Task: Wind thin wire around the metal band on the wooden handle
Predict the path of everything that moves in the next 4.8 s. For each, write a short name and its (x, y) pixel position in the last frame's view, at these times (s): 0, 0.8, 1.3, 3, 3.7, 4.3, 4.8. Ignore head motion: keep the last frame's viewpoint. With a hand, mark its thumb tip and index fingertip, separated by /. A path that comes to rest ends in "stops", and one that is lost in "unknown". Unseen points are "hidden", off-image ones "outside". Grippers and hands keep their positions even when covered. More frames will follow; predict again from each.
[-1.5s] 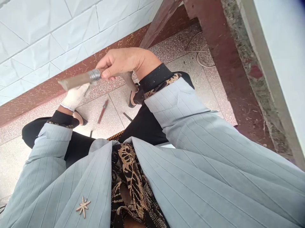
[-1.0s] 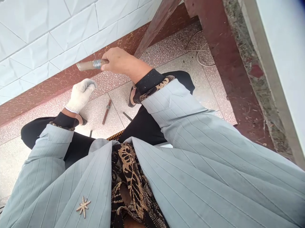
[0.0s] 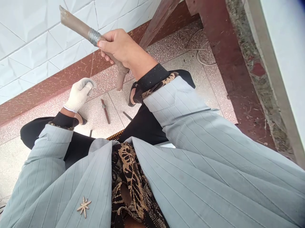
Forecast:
forked wooden handle with metal band: (99, 42) (105, 93) (100, 46) (95, 60) (110, 86) (99, 44) (110, 94)
small coil of thin wire: (89, 84) (87, 85) (96, 91) (84, 83) (92, 91) (94, 91) (91, 90)
left hand: (93, 82)/(95, 87) (89, 86)/(91, 89) (97, 92)/(99, 95) (87, 79)/(89, 85) (93, 92)/(94, 95) (94, 91)/(96, 94) (91, 91)/(93, 93)
right hand: (98, 44)/(101, 49) (110, 94)/(111, 96) (99, 52)/(102, 56) (99, 66)/(102, 68) (112, 88)/(112, 87) (97, 46)/(101, 51) (114, 95)/(116, 95)

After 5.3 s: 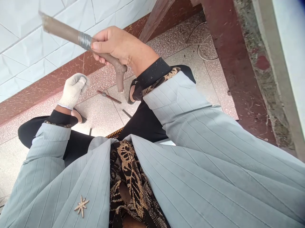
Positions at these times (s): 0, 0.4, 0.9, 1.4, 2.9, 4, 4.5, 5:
forked wooden handle with metal band: (91, 44) (107, 81) (99, 83) hidden (93, 73) (101, 100) (99, 83) (97, 84)
small coil of thin wire: (83, 81) (92, 90) (83, 82) (88, 87) (80, 92) (87, 99) (94, 104) (91, 101)
left hand: (85, 78)/(88, 84) (92, 91)/(94, 94) (84, 81)/(87, 85) (89, 89)/(90, 92) (79, 94)/(83, 97) (89, 99)/(90, 101) (95, 105)/(95, 108) unknown
right hand: (93, 53)/(95, 57) (110, 84)/(111, 81) (103, 84)/(100, 88) unknown

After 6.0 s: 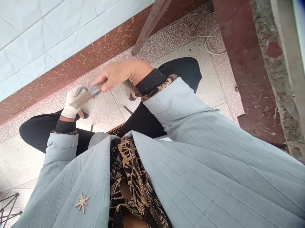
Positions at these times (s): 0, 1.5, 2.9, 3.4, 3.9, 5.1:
forked wooden handle with metal band: (99, 88) (95, 74) (106, 85) (99, 84) (108, 86) (105, 97)
small coil of thin wire: (84, 92) (94, 95) (96, 97) (84, 89) (92, 95) (91, 96)
left hand: (85, 91)/(88, 95) (96, 93)/(97, 97) (94, 99)/(97, 101) (86, 87)/(87, 92) (93, 95)/(94, 99) (91, 96)/(93, 99)
right hand: (105, 90)/(96, 92) (99, 79)/(94, 83) (109, 85)/(109, 85) (104, 87)/(95, 90) (112, 87)/(109, 88) (111, 96)/(104, 99)

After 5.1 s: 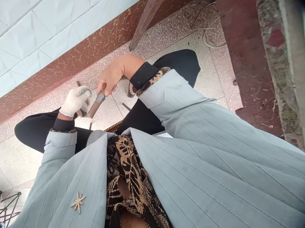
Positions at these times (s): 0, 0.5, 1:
forked wooden handle with metal band: (102, 94) (90, 68) (107, 90)
right hand: (109, 93)/(101, 96) (94, 72)/(89, 76) (110, 92)/(108, 93)

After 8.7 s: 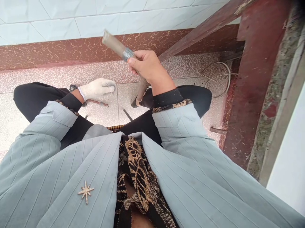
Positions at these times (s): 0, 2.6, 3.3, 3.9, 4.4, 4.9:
forked wooden handle with metal band: (131, 59) (128, 71) (128, 67) (132, 63) (123, 78) (125, 69)
small coil of thin wire: (112, 87) (109, 80) (114, 92) (111, 82) (113, 90) (101, 77)
left hand: (113, 89)/(112, 93) (112, 78)/(112, 86) (117, 93)/(114, 98) (115, 82)/(113, 88) (113, 93)/(110, 97) (110, 71)/(108, 83)
right hand: (124, 63)/(130, 68) (123, 78)/(119, 77) (121, 73)/(124, 72) (126, 67)/(128, 70) (119, 84)/(126, 83) (118, 76)/(120, 77)

